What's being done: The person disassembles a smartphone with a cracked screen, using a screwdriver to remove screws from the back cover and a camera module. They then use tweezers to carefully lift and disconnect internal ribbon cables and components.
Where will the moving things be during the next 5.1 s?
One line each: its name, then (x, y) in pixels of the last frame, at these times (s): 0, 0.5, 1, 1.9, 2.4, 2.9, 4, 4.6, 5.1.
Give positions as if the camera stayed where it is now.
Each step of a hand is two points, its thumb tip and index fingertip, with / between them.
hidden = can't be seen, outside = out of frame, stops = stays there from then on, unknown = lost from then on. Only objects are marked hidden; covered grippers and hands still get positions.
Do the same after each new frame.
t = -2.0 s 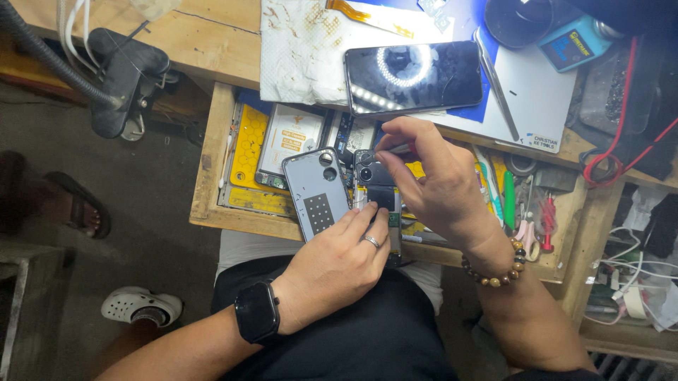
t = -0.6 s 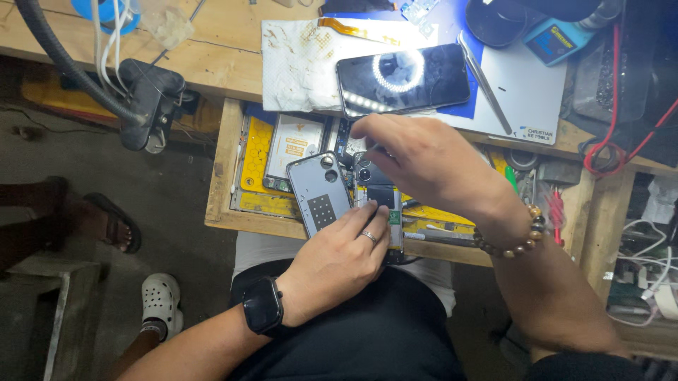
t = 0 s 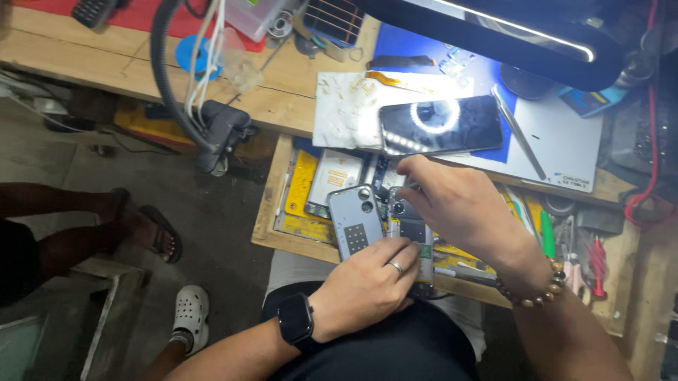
precision screwdriver with red cap: hidden (402, 187) (415, 186) (428, 207) hidden hidden hidden hidden hidden
opened smartphone with exposed battery: (411, 233) (409, 229) (414, 241) (410, 244) (408, 247) (407, 247) (416, 248) stops
left hand: (404, 302)/(416, 259) (404, 299)/(414, 262) (373, 226)/(375, 215) (389, 196)/(381, 200) (389, 195)/(379, 190) (389, 202)/(379, 199) (388, 208)/(385, 194) (388, 203)/(381, 192) (387, 201)/(386, 193)
right hand: (401, 195)/(405, 172) (400, 195)/(397, 168) (406, 191)/(410, 167) (411, 214)/(423, 192) (398, 211)/(406, 196) (401, 218)/(409, 200) (404, 222)/(402, 209) (407, 215)/(406, 206) (405, 214)/(415, 208)

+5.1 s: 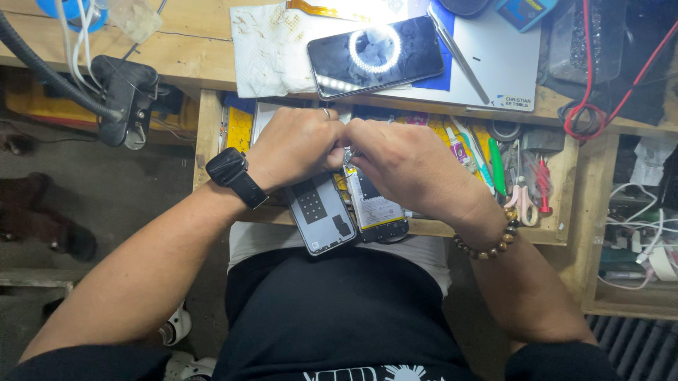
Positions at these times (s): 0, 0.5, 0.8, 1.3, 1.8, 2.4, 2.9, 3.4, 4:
precision screwdriver with red cap: hidden hidden hidden hidden (370, 135) (356, 140) (362, 145) (361, 138) (356, 141)
opened smartphone with exposed battery: (374, 197) (374, 195) (372, 192) (373, 192) (370, 187) (368, 191) (370, 191) (370, 189) (368, 183)
left hand: (335, 150)/(334, 142) (339, 151)/(331, 142) (338, 147)/(327, 140) (333, 147)/(327, 144) (336, 144)/(326, 147) (347, 150)/(330, 139) (344, 152)/(334, 143) (333, 150)/(332, 143) (342, 166)/(339, 157)
right hand: (352, 157)/(359, 148) (351, 160)/(356, 144) (353, 155)/(352, 138) (351, 157)/(356, 133) (353, 154)/(365, 101) (339, 159)/(350, 114) (355, 156)/(365, 111) (355, 152)/(367, 99) (349, 159)/(355, 124)

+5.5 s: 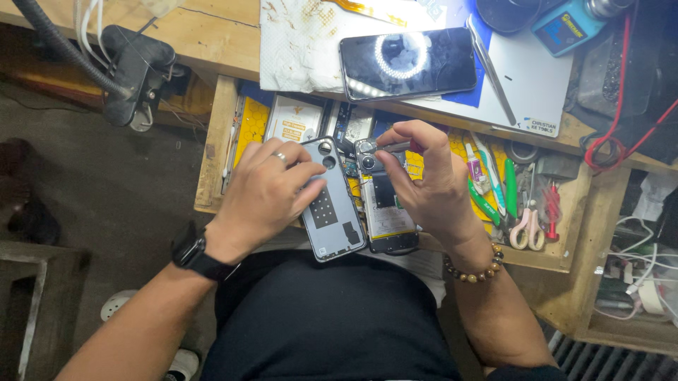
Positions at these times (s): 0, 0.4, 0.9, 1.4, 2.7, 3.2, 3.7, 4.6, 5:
precision screwdriver with red cap: (394, 147) (385, 149) hidden hidden (410, 139) (403, 136) (393, 136) hidden hidden
opened smartphone with exposed battery: (385, 199) (388, 201) (390, 203) (400, 206) (384, 193) (384, 193) (387, 198) stops
left hand: (322, 186)/(320, 173) (352, 163)/(353, 155) (352, 175)/(355, 162) (354, 172)/(360, 158) (325, 155)/(321, 147) (300, 192)/(303, 180) (377, 249)/(383, 202) (370, 266)/(383, 213) (371, 264)/(383, 208)
right hand: (378, 155)/(399, 125) (373, 157)/(381, 127) (367, 155)/(369, 137) (378, 148)/(373, 123) (394, 147)/(416, 124) (390, 143)/(404, 118) (380, 146)/(390, 119) (364, 133)/(376, 126) (363, 134)/(393, 134)

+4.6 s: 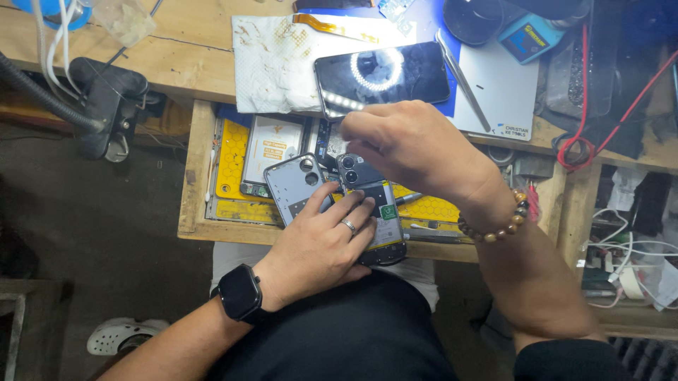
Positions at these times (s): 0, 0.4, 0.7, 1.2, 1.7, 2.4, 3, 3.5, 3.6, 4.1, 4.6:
precision screwdriver with red cap: hidden hidden hidden hidden hidden (412, 175) (469, 181) (437, 220) (430, 221) stops
left hand: (361, 275)/(370, 223) (362, 273)/(370, 218) (362, 272)/(370, 216) (360, 273)/(367, 219) (361, 272)/(369, 216) (330, 192)/(325, 175) (296, 206)/(298, 195) (358, 255)/(356, 223) (361, 254)/(357, 224) (362, 254)/(359, 227) (361, 247)/(356, 226)
right hand: (346, 147)/(357, 140) (345, 148)/(374, 145) (354, 152)/(357, 146) (356, 154)/(340, 139) (355, 157)/(357, 146) (388, 183)/(391, 174) (456, 180)/(465, 175) (435, 230)/(438, 219) (416, 219)/(418, 205) (373, 195)/(373, 182) (369, 183)/(370, 173)

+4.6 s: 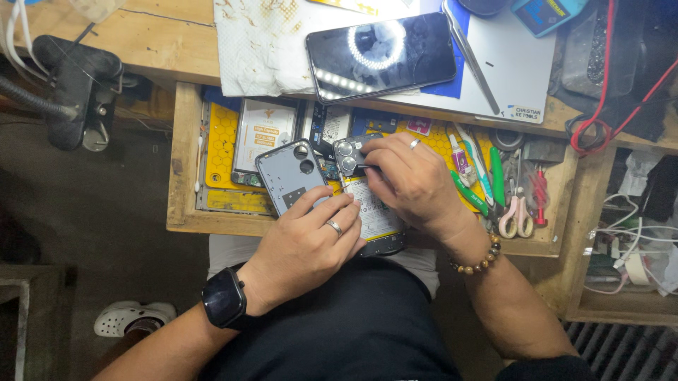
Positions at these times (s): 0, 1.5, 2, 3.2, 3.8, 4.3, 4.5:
gray phone back cover: (292, 180) (292, 180) (292, 180) (292, 180) (301, 208) stops
opened smartphone with exposed battery: (367, 199) (353, 240) stops
black motherboard cover plate: (358, 156) (346, 150) (282, 145) (281, 156) (298, 158) (289, 163) (282, 163)
left hand: (360, 240)/(355, 218) (288, 188)/(294, 171) (253, 146)/(257, 128) (269, 121)/(276, 108) (294, 195)/(258, 143) (269, 178)/(259, 146) (269, 176)/(259, 147)
right hand: (369, 171)/(370, 161) (371, 148)/(372, 132) (306, 139)/(300, 131) (322, 184)/(310, 164) (331, 176)/(325, 156) (324, 179)/(317, 166) (320, 180)/(309, 167)

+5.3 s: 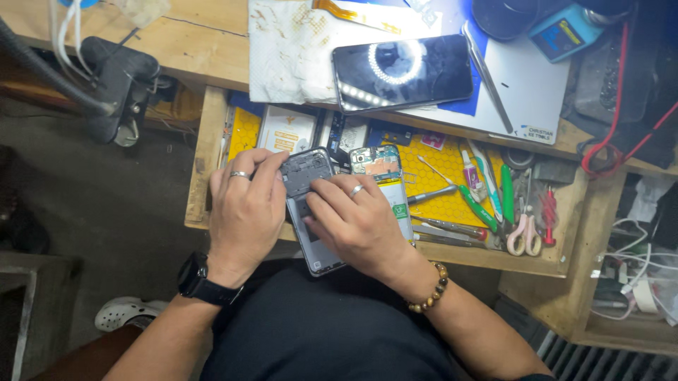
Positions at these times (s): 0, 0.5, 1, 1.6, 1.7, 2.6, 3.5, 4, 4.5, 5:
gray phone back cover: (309, 217) (318, 193) stops
opened smartphone with exposed battery: (388, 190) (388, 190) (382, 206) stops
left hand: (280, 179)/(284, 153) (309, 186)/(313, 164) (378, 246)/(369, 210) (375, 272)/(372, 222) (373, 271)/(374, 223) (379, 277)/(371, 223) (338, 202)/(344, 181) (348, 196)/(341, 194) (346, 219)/(356, 191) (383, 274)/(386, 228)
right hand: (311, 220)/(309, 195) (413, 179)/(409, 169) (378, 187)/(375, 182) (368, 193)/(370, 183) (368, 192)/(371, 184) (411, 182)/(410, 171) (398, 188)/(397, 177) (381, 194)/(389, 179) (409, 184)/(409, 176) (395, 182)/(401, 177)

